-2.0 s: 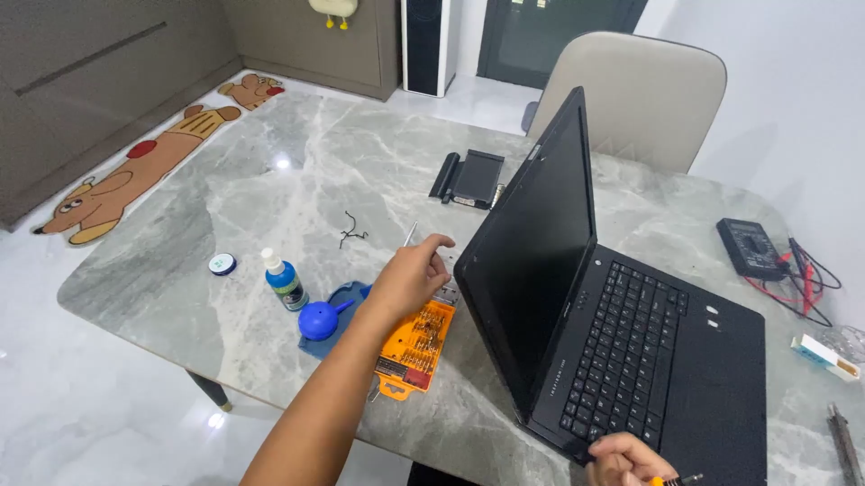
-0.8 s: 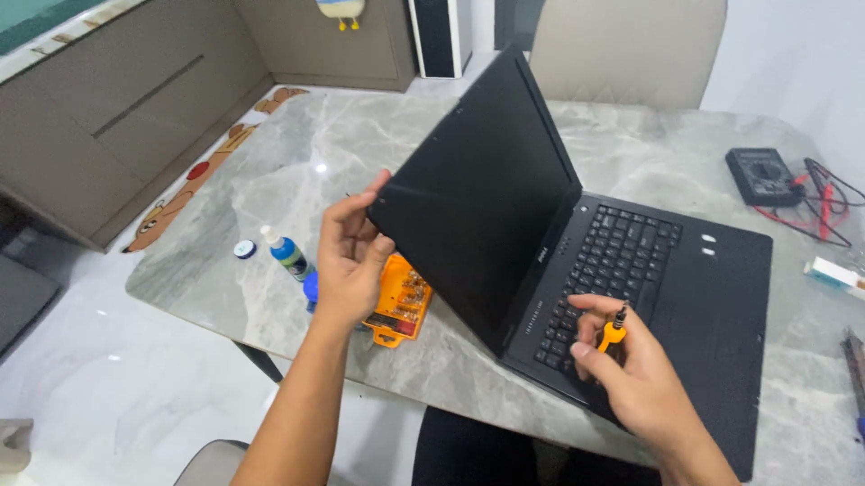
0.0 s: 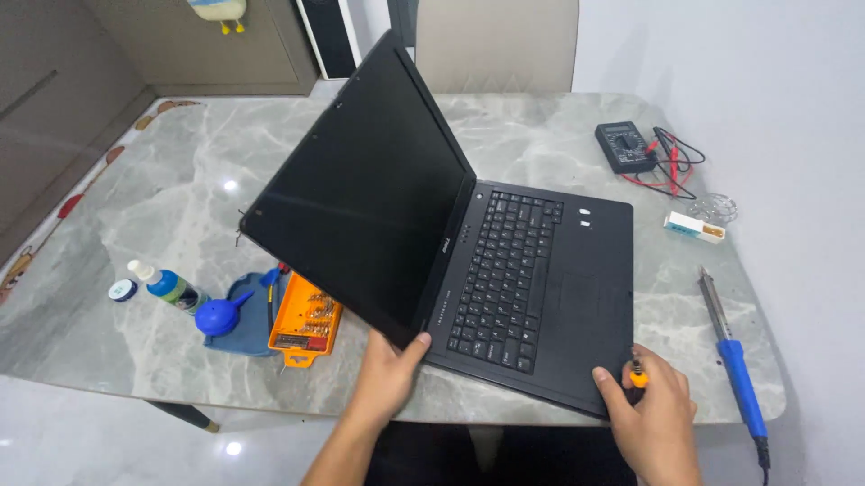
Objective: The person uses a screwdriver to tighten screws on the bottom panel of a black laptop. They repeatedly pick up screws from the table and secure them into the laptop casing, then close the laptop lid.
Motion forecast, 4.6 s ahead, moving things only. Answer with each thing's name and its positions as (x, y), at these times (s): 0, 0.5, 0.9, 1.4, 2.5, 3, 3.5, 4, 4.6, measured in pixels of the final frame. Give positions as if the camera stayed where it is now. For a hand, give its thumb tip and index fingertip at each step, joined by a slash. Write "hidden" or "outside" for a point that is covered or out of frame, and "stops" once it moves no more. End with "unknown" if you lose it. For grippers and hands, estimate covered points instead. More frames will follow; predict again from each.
black Dell laptop: (459, 250) (459, 252) (502, 265) (528, 269) (547, 243) (514, 235) stops
orange and black screwdriver: (637, 377) (709, 380) (852, 350) outside (713, 63) (627, 62) (628, 69) (651, 126) (650, 108)
left hand: (425, 334)/(401, 299) (426, 343)/(398, 306) (409, 359)/(408, 327) (356, 375)/(355, 358) unknown
right hand: (600, 373)/(629, 352) (655, 355)/(691, 377) (761, 323)/(820, 348) (798, 228)/outside (691, 91)/(716, 97) (614, 75)/(611, 55) (611, 78)/(594, 49) (626, 117)/(616, 81) (631, 105)/(615, 67)

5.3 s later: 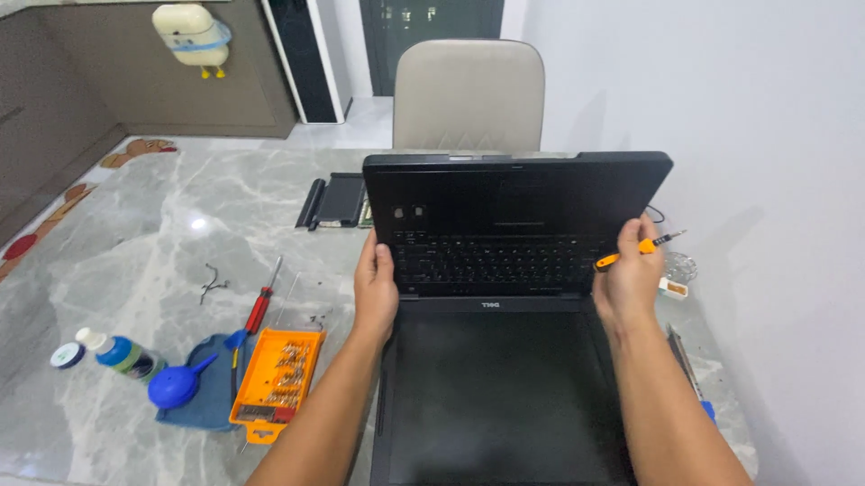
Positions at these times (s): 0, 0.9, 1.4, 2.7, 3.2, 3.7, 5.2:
black Dell laptop: (496, 300) (486, 250) (489, 251) (474, 264) stops
orange and black screwdriver: (635, 250) (614, 199) (622, 193) (531, 309) (404, 357) (383, 379) (371, 389)
left hand: (380, 244)/(378, 218) (385, 192)/(384, 172) (412, 248)/(376, 220) (384, 428)/(385, 386) (369, 416)/(373, 383) (371, 413)/(376, 393) (385, 373)/(379, 340)
right hand: (636, 216)/(628, 198) (605, 170)/(597, 156) (612, 172)/(603, 161) (524, 320)/(540, 299) (401, 363)/(412, 314) (383, 382)/(381, 340) (379, 382)/(369, 356)

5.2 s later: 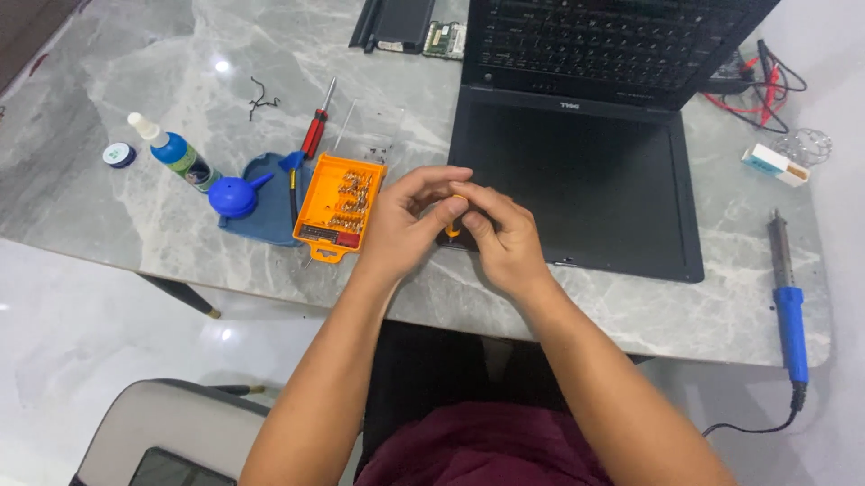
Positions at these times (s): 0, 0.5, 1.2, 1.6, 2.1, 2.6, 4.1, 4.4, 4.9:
left hand: (474, 203)/(470, 167) (451, 200)/(432, 145) (464, 223)/(431, 162) (460, 228)/(459, 194) (464, 235)/(449, 216) (455, 226)/(457, 198) (458, 238)/(436, 224) (438, 255)/(445, 239) (438, 260)/(445, 250)
right hand: (465, 213)/(454, 185) (469, 201)/(450, 183) (443, 199)/(456, 203) (454, 198)/(450, 200) (438, 201)/(442, 186) (447, 205)/(439, 210) (436, 206)/(437, 200) (451, 207)/(437, 191) (455, 206)/(448, 189)

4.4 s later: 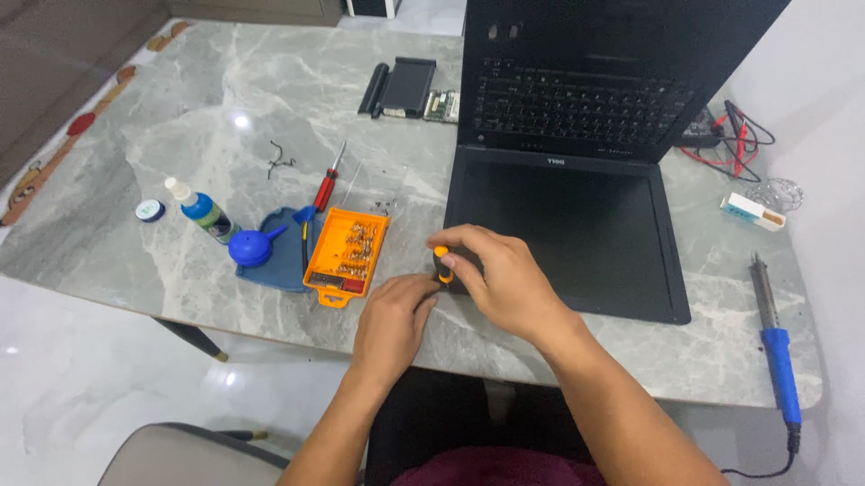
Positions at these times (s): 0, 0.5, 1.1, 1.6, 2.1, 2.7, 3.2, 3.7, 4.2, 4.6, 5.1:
orange and black screwdriver: (443, 266) (452, 263) (446, 269) (450, 267) (447, 275) (452, 264) (456, 264) (462, 264) (488, 255) (492, 257) (571, 250)
left hand: (436, 298)/(443, 284) (436, 303)/(443, 294) (435, 304)/(441, 297) (436, 304)/(444, 294) (437, 304)/(443, 300) (438, 305)/(444, 300) (438, 304)/(444, 298) (439, 305)/(443, 298) (441, 291)/(441, 277) (446, 285)/(450, 281) (377, 199)/(379, 196)
right hand: (445, 255)/(433, 242) (449, 255)/(442, 240) (444, 261)/(434, 246) (434, 279)/(439, 249) (439, 267)/(433, 253) (449, 260)/(442, 236) (458, 262)/(449, 238) (469, 260)/(457, 239) (511, 249)/(513, 225) (514, 251)/(519, 227) (597, 251)/(613, 231)

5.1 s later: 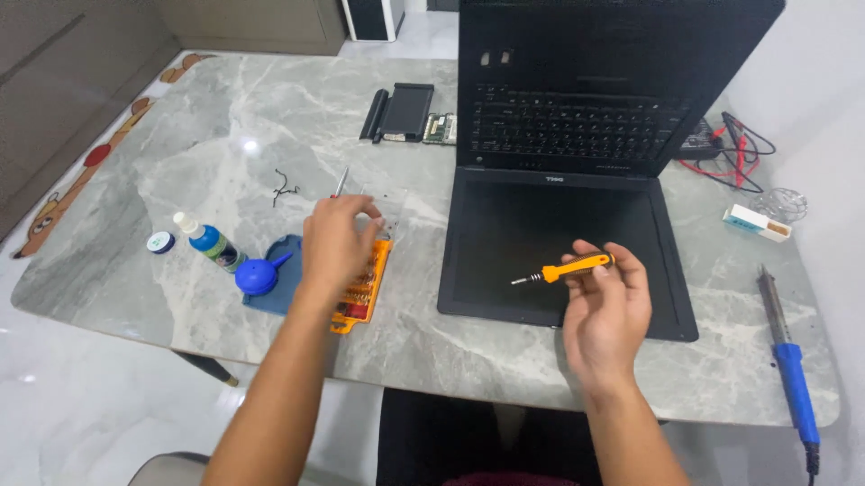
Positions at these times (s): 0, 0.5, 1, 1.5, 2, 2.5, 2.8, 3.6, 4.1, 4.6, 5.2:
orange and black screwdriver: (569, 267) (620, 291) (546, 295) (539, 297) (534, 301) (536, 289) (538, 290) (535, 293) (538, 292) (552, 295) (539, 299)
left hand: (377, 222)/(379, 219) (377, 221)/(374, 218) (515, 327)/(520, 314) (518, 322)/(522, 315) (521, 316)/(531, 299) (533, 306)/(524, 294) (537, 305)/(533, 289) (537, 307)/(524, 299) (535, 306)/(526, 298) (541, 304)/(552, 294) (535, 307)/(538, 308)
right hand: (595, 269)/(611, 248) (645, 293)/(661, 272) (542, 287)/(554, 265) (536, 288)/(542, 268) (522, 288)/(529, 280) (534, 291)/(525, 269) (533, 282)/(538, 275) (536, 285)/(521, 273) (540, 282)/(526, 274) (558, 284)/(552, 267) (541, 285)/(528, 276)

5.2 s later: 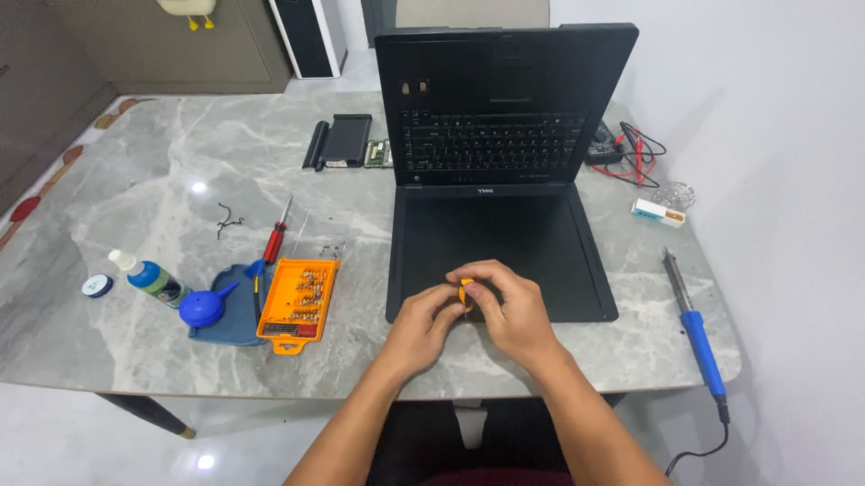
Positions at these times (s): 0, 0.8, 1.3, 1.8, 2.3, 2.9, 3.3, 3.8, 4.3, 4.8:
orange and black screwdriver: (465, 293) (461, 293) (464, 293) (473, 292) (470, 290) (487, 285) (492, 292) (449, 294) (451, 303) (450, 306)
left hand: (468, 303)/(471, 304) (466, 307)/(458, 305) (470, 314)/(464, 299) (460, 325)/(463, 300) (462, 320)/(464, 309) (464, 321)/(463, 319) (456, 315)/(455, 312) (372, 300)/(373, 300) (297, 241)/(299, 237) (314, 228)/(314, 221)
right hand: (465, 280)/(454, 274) (450, 295)/(450, 279) (455, 291)/(451, 275) (472, 283)/(463, 267) (471, 284)/(459, 265) (501, 283)/(500, 260) (475, 297)/(466, 272) (432, 283)/(431, 299) (432, 295)/(432, 312) (427, 298)/(429, 311)

